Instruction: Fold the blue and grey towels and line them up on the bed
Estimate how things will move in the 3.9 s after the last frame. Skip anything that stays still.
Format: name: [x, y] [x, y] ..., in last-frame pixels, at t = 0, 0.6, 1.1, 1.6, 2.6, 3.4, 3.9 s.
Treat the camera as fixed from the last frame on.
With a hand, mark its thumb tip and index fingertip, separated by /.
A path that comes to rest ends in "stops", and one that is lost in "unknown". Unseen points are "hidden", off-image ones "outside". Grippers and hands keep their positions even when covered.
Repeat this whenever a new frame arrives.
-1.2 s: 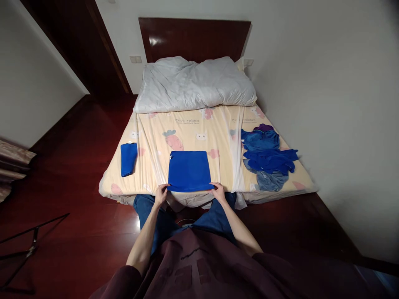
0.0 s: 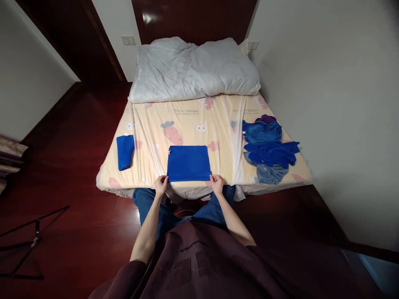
blue towel: [189, 164] [189, 164] [189, 162] [190, 170] [189, 169] [190, 168] [189, 174]
left hand: [168, 176]/[167, 177] [173, 183]/[176, 175] [169, 181]/[175, 172] [167, 188]/[173, 181] [168, 180]/[168, 181] [172, 183]/[176, 173] [169, 188]/[175, 179]
right hand: [211, 175]/[211, 177] [208, 182]/[207, 175] [208, 179]/[205, 170] [215, 188]/[209, 181] [214, 178]/[214, 180] [208, 182]/[205, 173] [213, 187]/[207, 179]

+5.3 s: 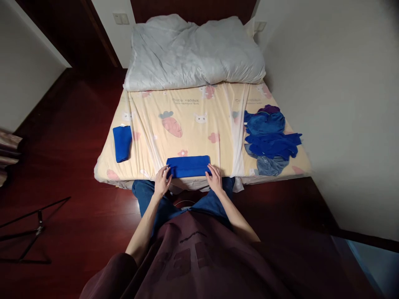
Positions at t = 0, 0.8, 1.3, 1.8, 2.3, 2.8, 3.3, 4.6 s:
left hand: [171, 175]/[170, 167] [169, 178]/[174, 167] [169, 176]/[174, 166] [168, 187]/[174, 174] [168, 176]/[167, 171] [166, 168]/[165, 168] [176, 170]/[173, 161] [174, 172]/[177, 166]
right hand: [207, 172]/[207, 165] [208, 175]/[205, 166] [208, 173]/[204, 165] [212, 180]/[206, 171] [209, 172]/[208, 168] [208, 164]/[209, 163] [198, 167]/[199, 158] [201, 160]/[204, 162]

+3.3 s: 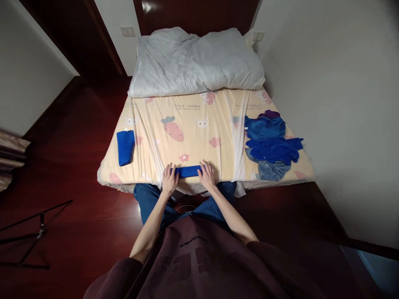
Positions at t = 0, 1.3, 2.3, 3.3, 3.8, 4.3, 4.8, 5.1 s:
blue towel: [188, 172] [190, 171] [138, 146] [137, 139] stops
left hand: [178, 174]/[175, 165] [176, 176]/[179, 170] [137, 158]/[137, 153] [180, 203]/[186, 203] [195, 203]/[198, 206] [186, 205]/[188, 208] [181, 205]/[183, 210] [182, 205]/[184, 209]
right hand: [199, 171]/[200, 163] [203, 164]/[205, 166] [128, 138]/[122, 131] [221, 194]/[220, 194] [231, 181]/[231, 180] [259, 157]/[261, 153] [259, 154]/[257, 150] [258, 153]/[256, 150]

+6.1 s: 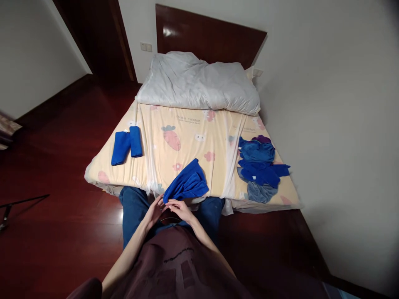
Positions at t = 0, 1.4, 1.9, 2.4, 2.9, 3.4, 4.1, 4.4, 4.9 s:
blue towel: [188, 184] [180, 193] [181, 192] [180, 209] [185, 205] [175, 203] [185, 175] [191, 158] [186, 179]
left hand: [162, 197]/[164, 195] [164, 199]/[163, 197] [175, 222]/[184, 211] [162, 209]/[166, 207] [134, 198]/[135, 198] [120, 192]/[122, 189] [123, 155]/[126, 152] [117, 147]/[121, 146] [117, 152]/[118, 150]
right hand: [168, 206]/[164, 204] [182, 224]/[178, 223] [185, 229]/[180, 226] [205, 222]/[209, 222] [225, 204]/[226, 200] [230, 214]/[226, 207] [250, 168]/[250, 168] [260, 168]/[261, 169] [271, 177]/[269, 175]

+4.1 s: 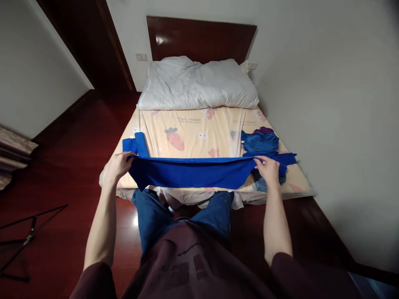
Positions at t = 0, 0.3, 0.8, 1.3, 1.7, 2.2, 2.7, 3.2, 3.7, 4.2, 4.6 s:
blue towel: [192, 173] [196, 156] [193, 176] [202, 144] [199, 149] [197, 167] [196, 169] [195, 170] [192, 170] [192, 172] [188, 164]
left hand: [133, 158]/[136, 155] [128, 151]/[131, 150] [128, 156]/[129, 154] [143, 128]/[146, 126] [149, 157]/[151, 154] [155, 182]/[157, 181] [149, 163]/[148, 160] [142, 157]/[145, 158] [154, 150]/[155, 148] [154, 148]/[153, 149] [158, 145]/[155, 142]
right hand: [254, 158]/[254, 159] [263, 158]/[265, 158] [275, 165]/[273, 164] [275, 138]/[273, 133] [256, 162]/[255, 160] [245, 185]/[244, 183] [243, 189]/[240, 185] [241, 189]/[239, 185] [238, 164]/[236, 160] [235, 151]/[235, 152] [229, 148]/[230, 146]

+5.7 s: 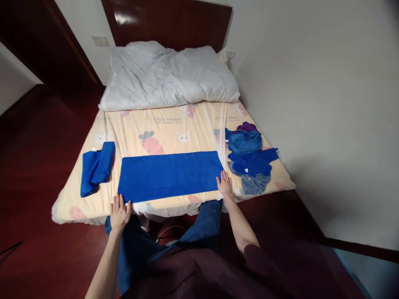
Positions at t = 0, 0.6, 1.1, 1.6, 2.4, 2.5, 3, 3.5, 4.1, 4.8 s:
left hand: [130, 203]/[120, 193] [135, 229]/[129, 217] [132, 230]/[128, 222] [135, 228]/[135, 222] [135, 229]/[138, 225] [135, 230]/[138, 225] [136, 229]/[138, 226] [135, 230]/[138, 226] [136, 230]/[138, 226] [166, 166]/[167, 165]
right hand: [218, 177]/[221, 172] [208, 214]/[211, 204] [205, 169]/[208, 163] [214, 171]/[217, 165] [182, 210]/[181, 206] [179, 208]/[179, 205] [178, 197]/[176, 197] [180, 192]/[175, 190] stops

